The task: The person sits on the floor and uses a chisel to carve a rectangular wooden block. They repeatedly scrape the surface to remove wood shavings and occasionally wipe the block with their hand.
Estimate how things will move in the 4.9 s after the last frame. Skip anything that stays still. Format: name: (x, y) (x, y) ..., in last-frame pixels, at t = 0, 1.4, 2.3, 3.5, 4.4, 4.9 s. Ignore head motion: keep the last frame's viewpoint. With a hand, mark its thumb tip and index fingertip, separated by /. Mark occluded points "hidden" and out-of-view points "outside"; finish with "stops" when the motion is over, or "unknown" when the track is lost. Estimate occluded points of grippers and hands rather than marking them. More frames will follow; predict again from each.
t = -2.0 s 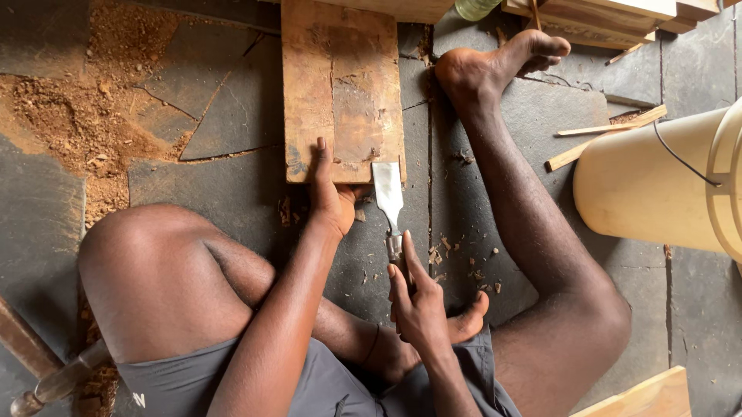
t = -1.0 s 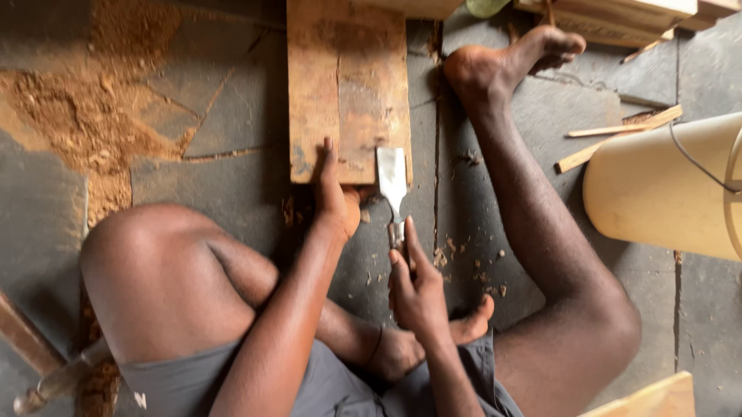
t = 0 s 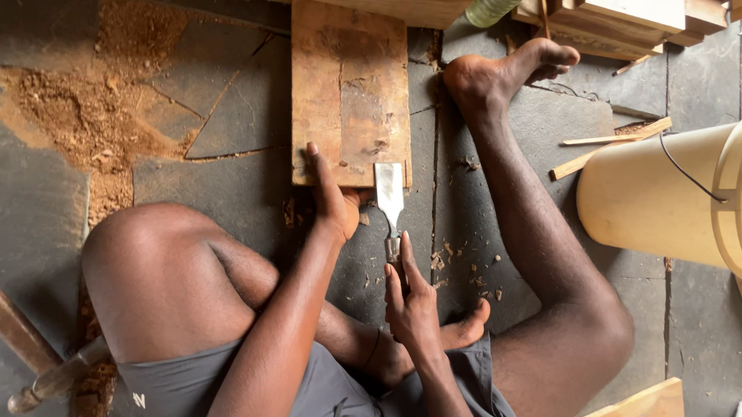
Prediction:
wide chisel with wooden handle: (393, 233) (388, 234) (389, 228) (387, 210) (387, 224) (387, 231)
rectangular wooden block: (350, 95) (350, 94) (351, 89) (354, 70) (352, 98) (352, 109)
left hand: (306, 153)/(322, 142) (312, 153)/(317, 145) (311, 148)/(317, 139) (316, 122)/(317, 112) (315, 153)/(316, 146) (316, 152)/(324, 146)
right hand: (387, 268)/(409, 231) (383, 275)/(404, 235) (385, 262)/(406, 225) (384, 246)/(406, 205) (380, 260)/(404, 222) (380, 264)/(402, 225)

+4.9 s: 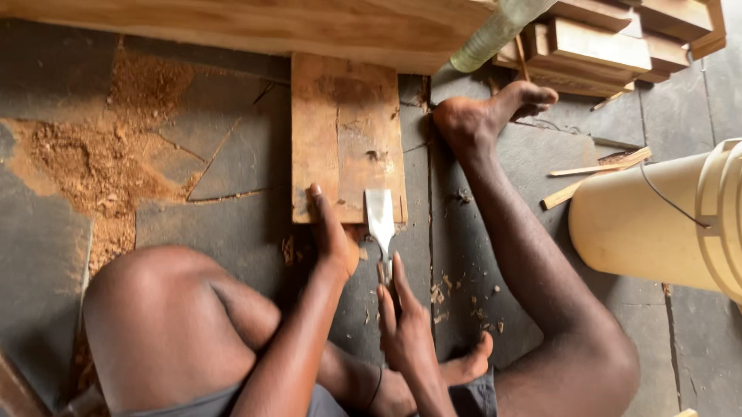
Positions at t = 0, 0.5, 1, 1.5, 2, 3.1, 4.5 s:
wide chisel with wooden handle: (385, 256) (387, 267) (383, 250) (384, 262) (384, 260) (376, 226) (383, 260)
rectangular wooden block: (347, 141) (349, 130) (350, 129) (348, 132) (346, 129) (343, 126) (348, 139)
right hand: (380, 288)/(399, 249) (383, 302)/(404, 261) (377, 279)/(399, 241) (381, 300)/(400, 261) (381, 298)/(400, 257) (373, 270)/(394, 235) (378, 280)/(397, 238)

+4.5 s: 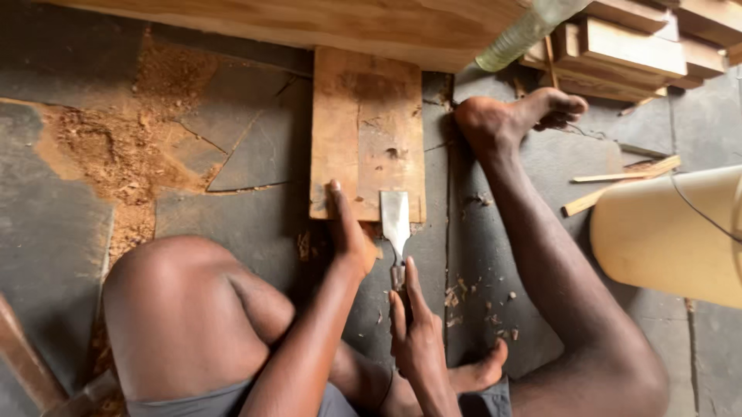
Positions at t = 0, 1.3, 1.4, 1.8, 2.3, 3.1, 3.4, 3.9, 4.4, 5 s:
wide chisel with wooden handle: (398, 261) (396, 264) (398, 267) (393, 263) (394, 225) (399, 264) (396, 260) (393, 255) (394, 252) (405, 255)
right hand: (391, 280)/(414, 239) (390, 289)/(414, 246) (392, 305)/(415, 266) (387, 298)/(410, 258) (385, 253)/(407, 219) (395, 303)/(415, 261) (391, 296)/(413, 259) (387, 289)/(411, 252) (388, 286)/(412, 248) (399, 293)/(421, 254)

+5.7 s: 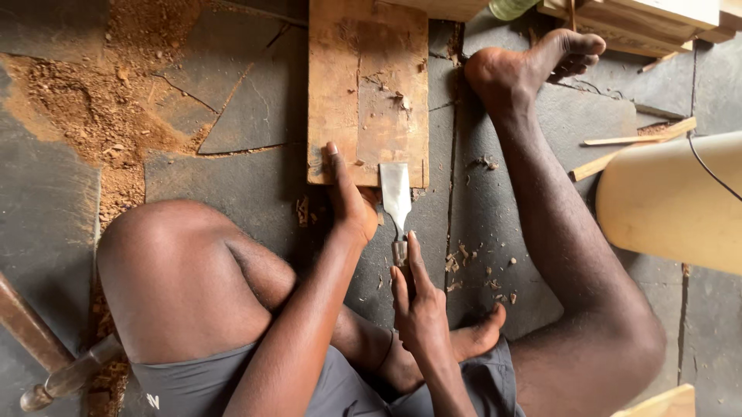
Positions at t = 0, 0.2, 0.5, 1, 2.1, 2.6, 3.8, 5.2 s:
wide chisel with wooden handle: (400, 235) (397, 227) (398, 228) (397, 218) (415, 228) (414, 238) (418, 212) (426, 221)
left hand: (329, 147)/(331, 139) (328, 153)/(331, 144) (327, 151)/(330, 143) (328, 146)/(331, 138) (345, 161)/(352, 151) (342, 145)/(352, 140) (389, 166)/(375, 157) (393, 173)/(384, 170)
right hand: (394, 264)/(416, 222) (393, 270)/(415, 231) (394, 270)/(415, 232) (393, 266)/(415, 227) (406, 264)/(431, 226) (409, 284)/(428, 237) (421, 241)/(428, 200) (433, 254)/(438, 211)

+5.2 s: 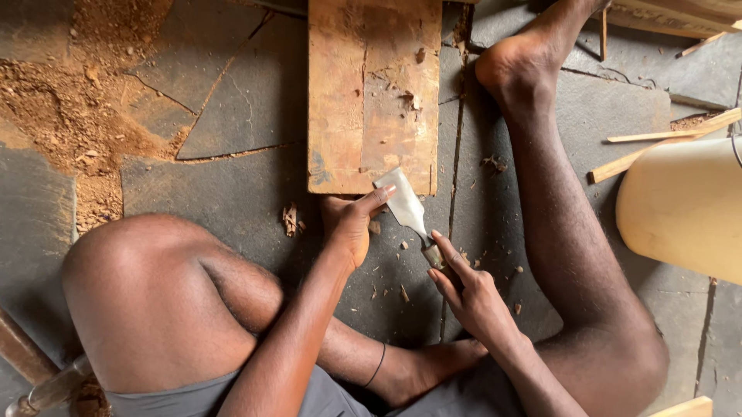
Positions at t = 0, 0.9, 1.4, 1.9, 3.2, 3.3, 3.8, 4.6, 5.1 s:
wide chisel with wooden handle: (425, 240) (423, 236) (411, 238) (419, 244) (377, 248) (378, 246) (371, 262) (373, 235) (374, 237)
left hand: (392, 191)/(383, 184) (389, 186)/(380, 182) (384, 182)/(373, 171) (388, 185)/(381, 180) (380, 181)/(377, 176) (380, 182)/(374, 174) (373, 183)/(383, 180) (378, 182)/(363, 195) (378, 177)/(379, 174)
right hand: (432, 275)/(439, 229) (429, 272)/(434, 227) (411, 273)/(425, 229) (422, 282)/(431, 235) (364, 279)/(392, 236) (366, 279)/(394, 235) (353, 321)/(392, 261) (366, 283)/(392, 242) (368, 287)/(394, 244)

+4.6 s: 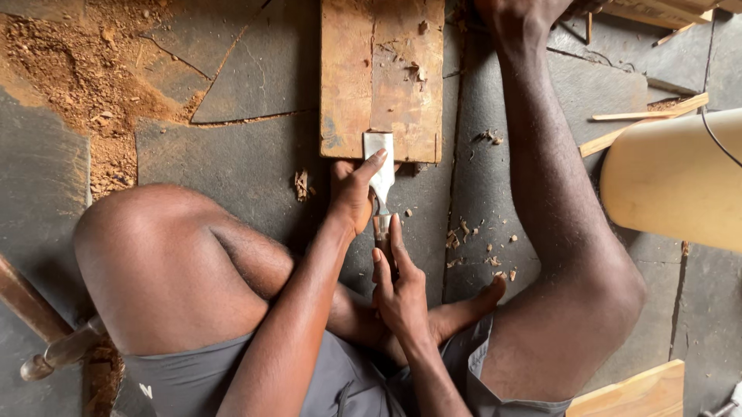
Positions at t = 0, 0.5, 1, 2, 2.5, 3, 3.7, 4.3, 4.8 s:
wide chisel with wooden handle: (381, 210) (383, 211) (386, 215) (432, 192) (416, 205) (421, 198) (431, 199) (414, 208) (413, 214)
rectangular wooden block: (381, 60) (381, 58) (385, 58) (391, 56) (390, 58) (385, 57) (390, 53) (397, 58) (397, 58)
left hand: (384, 158)/(368, 171) (387, 152)/(387, 150) (379, 153)/(388, 153) (391, 137)/(404, 138) (371, 140)/(388, 136) (361, 137)/(359, 173) (389, 120)/(382, 121) (378, 164)/(375, 89) (382, 177)/(363, 96)
right hand: (374, 256)/(400, 216) (377, 259)/(401, 219) (378, 260)/(405, 219) (419, 242)/(448, 201) (408, 253)/(433, 208) (416, 249)/(438, 211) (422, 242)/(445, 203) (408, 251)/(431, 210) (401, 265)/(429, 223)

